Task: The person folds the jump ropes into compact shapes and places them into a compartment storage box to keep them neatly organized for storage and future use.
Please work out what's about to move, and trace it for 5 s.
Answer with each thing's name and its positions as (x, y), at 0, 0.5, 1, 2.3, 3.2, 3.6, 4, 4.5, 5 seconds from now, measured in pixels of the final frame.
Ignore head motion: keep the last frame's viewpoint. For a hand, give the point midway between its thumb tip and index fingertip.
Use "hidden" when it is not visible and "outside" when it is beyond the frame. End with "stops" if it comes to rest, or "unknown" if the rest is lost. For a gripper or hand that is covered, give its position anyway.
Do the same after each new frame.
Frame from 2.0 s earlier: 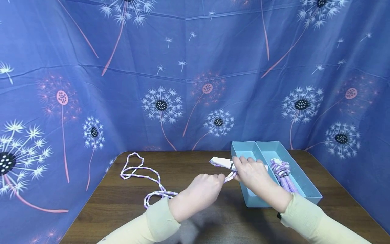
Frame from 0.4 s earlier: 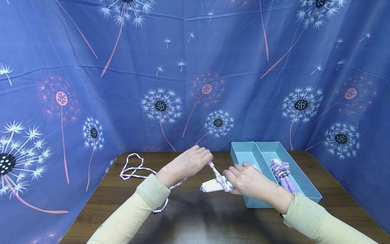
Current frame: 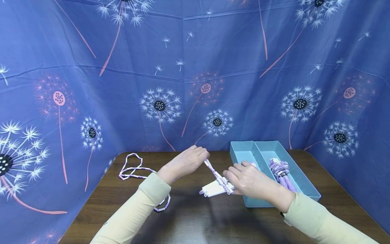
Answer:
purple and white beaded jump rope: (224, 185) (226, 181) (227, 170) (234, 150) (225, 166) (223, 178) (220, 186) (219, 193) (222, 190)
left hand: (209, 159) (206, 161) (209, 169) (213, 194) (213, 182) (212, 175) (207, 165) (203, 156) (203, 154)
right hand: (231, 184) (237, 180) (236, 169) (248, 153) (244, 164) (239, 173) (234, 180) (231, 189) (233, 186)

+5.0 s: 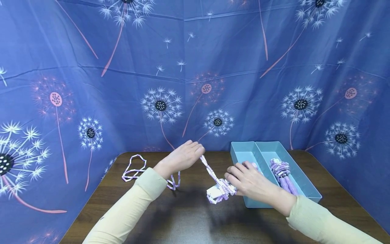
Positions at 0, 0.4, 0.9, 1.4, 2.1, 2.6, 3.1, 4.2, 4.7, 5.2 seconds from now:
purple and white beaded jump rope: (222, 190) (223, 187) (223, 182) (227, 174) (231, 161) (238, 146) (236, 142) (230, 154) (226, 169) (221, 188)
left hand: (203, 154) (205, 156) (206, 158) (204, 159) (202, 175) (207, 180) (212, 188) (220, 188) (220, 177) (214, 165)
right hand: (234, 186) (232, 183) (234, 178) (238, 174) (243, 161) (248, 150) (248, 148) (245, 156) (239, 163) (232, 184)

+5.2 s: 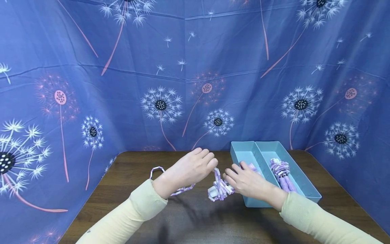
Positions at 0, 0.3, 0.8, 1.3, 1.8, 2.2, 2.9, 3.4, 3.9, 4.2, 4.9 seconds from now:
purple and white beaded jump rope: (222, 188) (220, 194) (219, 194) (218, 191) (222, 181) (225, 170) (226, 156) (228, 148) (228, 149) (228, 150) (225, 162)
left hand: (215, 165) (213, 163) (208, 160) (205, 160) (203, 163) (205, 167) (213, 177) (214, 180) (217, 183) (219, 185) (220, 179)
right hand: (233, 183) (231, 183) (230, 186) (226, 184) (230, 179) (233, 169) (236, 161) (238, 156) (241, 154) (240, 156) (239, 164)

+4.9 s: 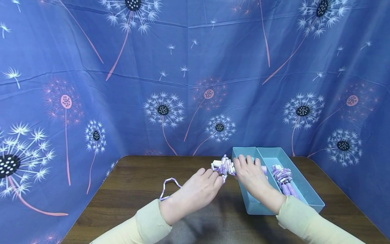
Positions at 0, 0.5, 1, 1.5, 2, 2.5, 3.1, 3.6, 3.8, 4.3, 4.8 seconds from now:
purple and white beaded jump rope: (226, 167) (225, 175) (218, 190) (218, 196) (221, 199) (222, 198) (228, 185) (232, 172) (232, 166) (236, 154) (236, 149)
left hand: (222, 184) (220, 180) (215, 177) (211, 170) (203, 161) (198, 161) (193, 164) (196, 173) (196, 175) (199, 180) (206, 188)
right hand: (241, 169) (238, 176) (232, 188) (232, 194) (233, 195) (233, 194) (237, 181) (240, 171) (241, 166) (247, 159) (249, 155)

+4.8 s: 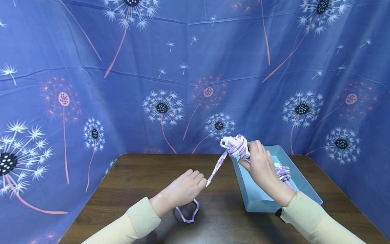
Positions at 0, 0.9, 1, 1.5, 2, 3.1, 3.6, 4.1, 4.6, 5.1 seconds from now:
purple and white beaded jump rope: (236, 147) (233, 148) (232, 151) (227, 161) (223, 172) (223, 195) (227, 192) (231, 179) (235, 165) (236, 153)
left hand: (205, 186) (218, 194) (218, 193) (223, 182) (215, 170) (202, 159) (198, 156) (192, 153) (197, 160) (204, 172)
right hand: (248, 154) (245, 155) (245, 157) (244, 161) (239, 167) (235, 188) (237, 182) (242, 170) (241, 164) (243, 158)

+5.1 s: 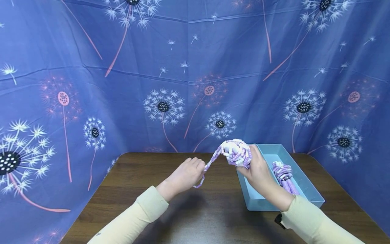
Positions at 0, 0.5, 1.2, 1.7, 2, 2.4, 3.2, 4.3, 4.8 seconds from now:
purple and white beaded jump rope: (238, 153) (241, 146) (249, 137) (248, 138) (246, 140) (241, 147) (235, 174) (218, 192) (222, 185)
left hand: (206, 172) (215, 179) (221, 192) (226, 203) (229, 208) (235, 215) (239, 179) (218, 148) (211, 148)
right hand: (245, 158) (250, 155) (258, 148) (259, 147) (259, 149) (254, 154) (239, 170) (231, 189) (233, 179)

